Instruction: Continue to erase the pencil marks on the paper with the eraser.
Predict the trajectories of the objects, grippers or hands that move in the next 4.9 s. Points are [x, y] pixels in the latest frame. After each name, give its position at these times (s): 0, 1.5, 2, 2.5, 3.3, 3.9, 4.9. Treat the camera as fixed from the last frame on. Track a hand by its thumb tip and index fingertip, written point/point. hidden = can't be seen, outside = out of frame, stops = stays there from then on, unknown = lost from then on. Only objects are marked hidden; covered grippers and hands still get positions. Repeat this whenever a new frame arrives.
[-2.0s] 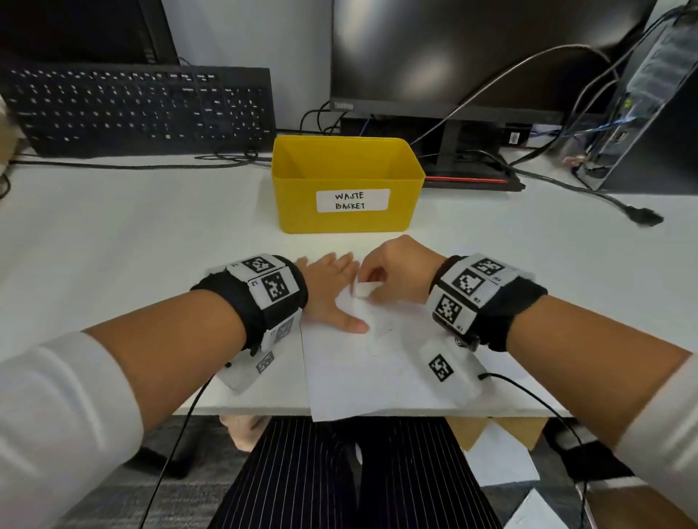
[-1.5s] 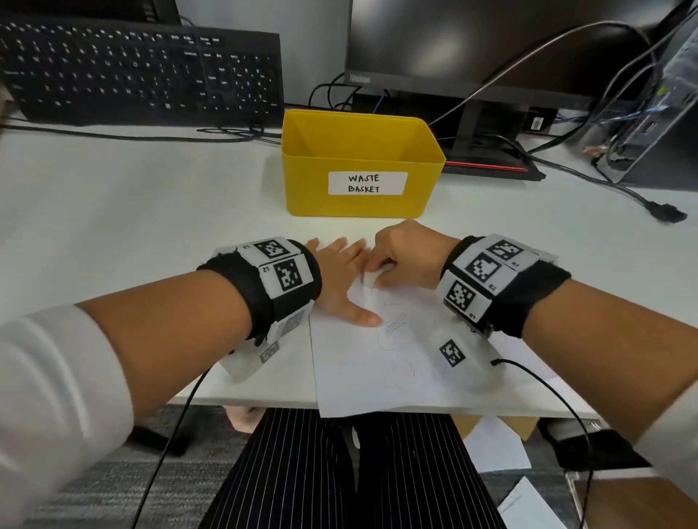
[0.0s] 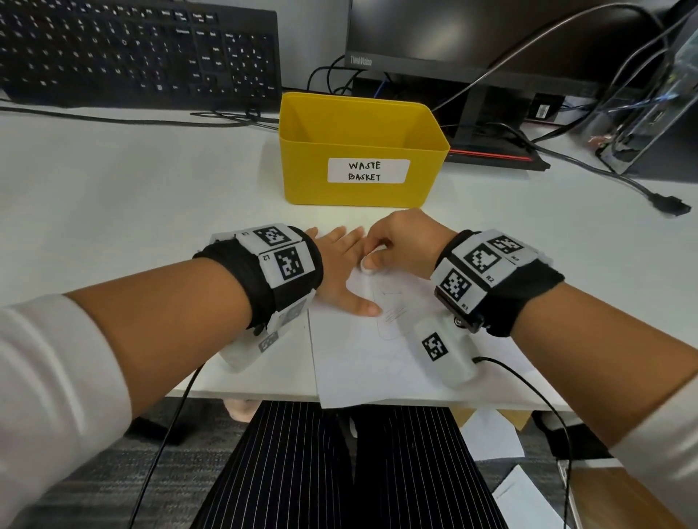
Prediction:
small white eraser: [369, 265] [373, 290] [379, 302] [379, 308] [390, 324] [387, 293] [401, 318]
left hand: [380, 312]/[373, 235] [374, 310]/[370, 236] [370, 330]/[380, 245] [364, 335]/[381, 245] [358, 341]/[384, 241] [379, 327]/[384, 239] [376, 329]/[392, 243]
right hand: [361, 259]/[365, 253] [364, 284]/[373, 284] [369, 294]/[379, 294] [369, 303]/[378, 301] [383, 316]/[388, 315] [381, 283]/[388, 285] [389, 310]/[400, 312]

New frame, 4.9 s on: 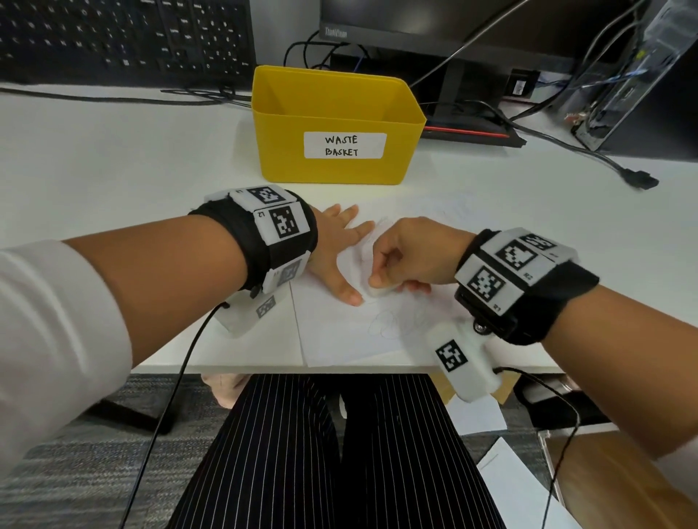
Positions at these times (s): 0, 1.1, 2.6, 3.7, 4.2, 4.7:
small white eraser: [380, 289] [387, 281] [380, 253] [391, 258] [378, 251] [367, 244]
right hand: [368, 282]/[379, 283] [373, 272]/[389, 274] [366, 243]/[381, 240] [374, 252]/[390, 250] [364, 243]/[380, 243] [352, 232]/[369, 233]

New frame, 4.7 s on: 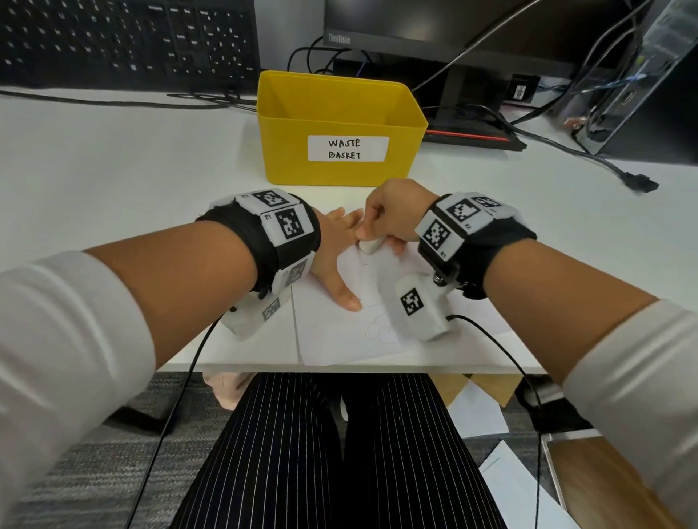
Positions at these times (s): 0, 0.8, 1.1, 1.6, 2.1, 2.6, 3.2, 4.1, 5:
small white eraser: [370, 245] [370, 247] [366, 242] [362, 241] [362, 236] [375, 244] [382, 270] [406, 240] [378, 244]
left hand: [353, 306]/[375, 223] [353, 284]/[361, 216] [351, 287]/[358, 214] [349, 289]/[359, 215] [350, 290]/[360, 214] [349, 287]/[354, 210] [350, 292]/[358, 214] [366, 278]/[374, 218] [367, 286]/[381, 226]
right hand: [355, 234]/[372, 235] [361, 235]/[374, 240] [362, 231]/[368, 239] [356, 228]/[364, 234] [355, 226]/[364, 230] [367, 236]/[377, 240] [368, 263]/[379, 264] [405, 245]/[402, 241] [376, 242]/[369, 241]

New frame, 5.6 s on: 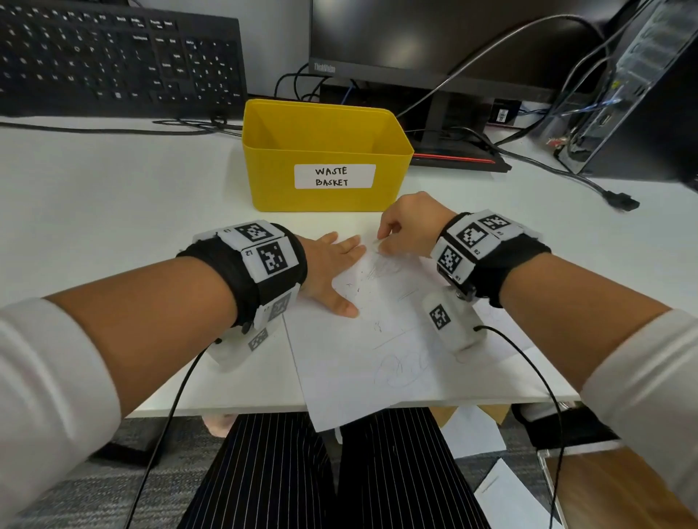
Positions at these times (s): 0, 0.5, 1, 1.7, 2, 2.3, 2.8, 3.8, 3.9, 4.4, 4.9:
small white eraser: [383, 243] [385, 243] [369, 271] [382, 251] [381, 258] [372, 275] [385, 253] [386, 258] [377, 279] [383, 269] [399, 254]
right hand: [378, 241]/[378, 235] [378, 242]/[377, 235] [366, 268]/[361, 263] [377, 247]/[375, 242] [374, 257]/[372, 249] [367, 276]/[364, 269] [381, 253]/[378, 244] [381, 254]/[380, 251] [370, 275]/[368, 270] [379, 266]/[377, 257] [393, 250]/[399, 248]

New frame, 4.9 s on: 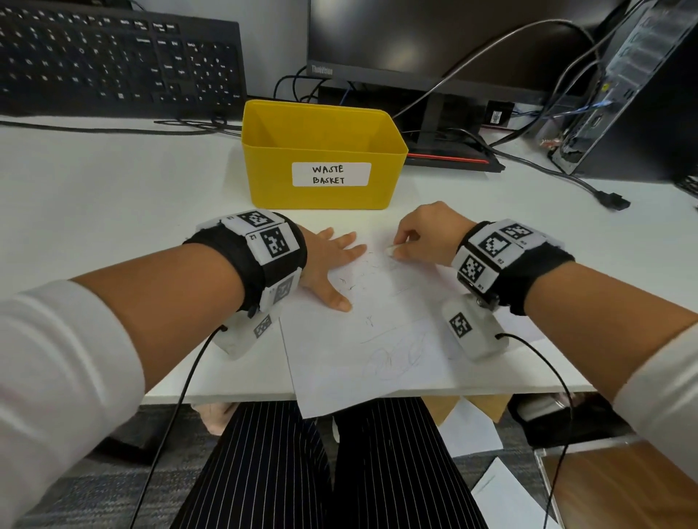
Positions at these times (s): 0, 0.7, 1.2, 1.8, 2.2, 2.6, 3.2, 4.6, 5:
small white eraser: [394, 250] [390, 257] [405, 258] [398, 265] [401, 264] [390, 265] [388, 257] [364, 249] [417, 242]
right hand: [388, 246]/[394, 245] [384, 258]/[382, 250] [400, 253]/[403, 253] [390, 257]/[398, 254] [397, 257]/[403, 255] [383, 260]/[391, 258] [383, 249]/[387, 250] [361, 241]/[372, 241] [417, 236]/[417, 241]

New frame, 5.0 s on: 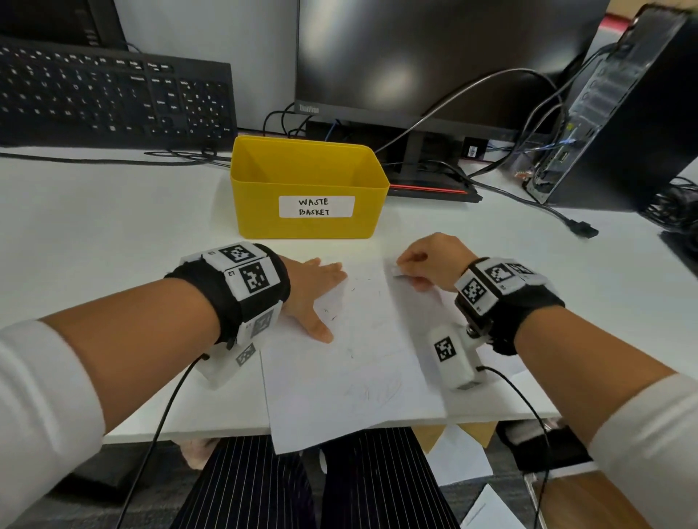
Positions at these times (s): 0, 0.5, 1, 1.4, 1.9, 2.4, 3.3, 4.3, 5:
small white eraser: [399, 270] [401, 276] [383, 260] [400, 247] [388, 264] hidden hidden hidden hidden
white paper sheet with pencil marks: [369, 342] [378, 342] [376, 346] [378, 346] stops
left hand: [330, 337]/[341, 267] [365, 336]/[357, 269] [367, 340]/[350, 268] [367, 340]/[350, 267] [362, 350]/[358, 265] stops
right hand: [399, 265]/[400, 270] [401, 275]/[402, 266] [382, 259]/[383, 258] [397, 247]/[405, 251] [386, 262]/[390, 260] [377, 274]/[381, 273] [373, 284]/[377, 283] [379, 288]/[383, 286] [404, 283]/[409, 282]

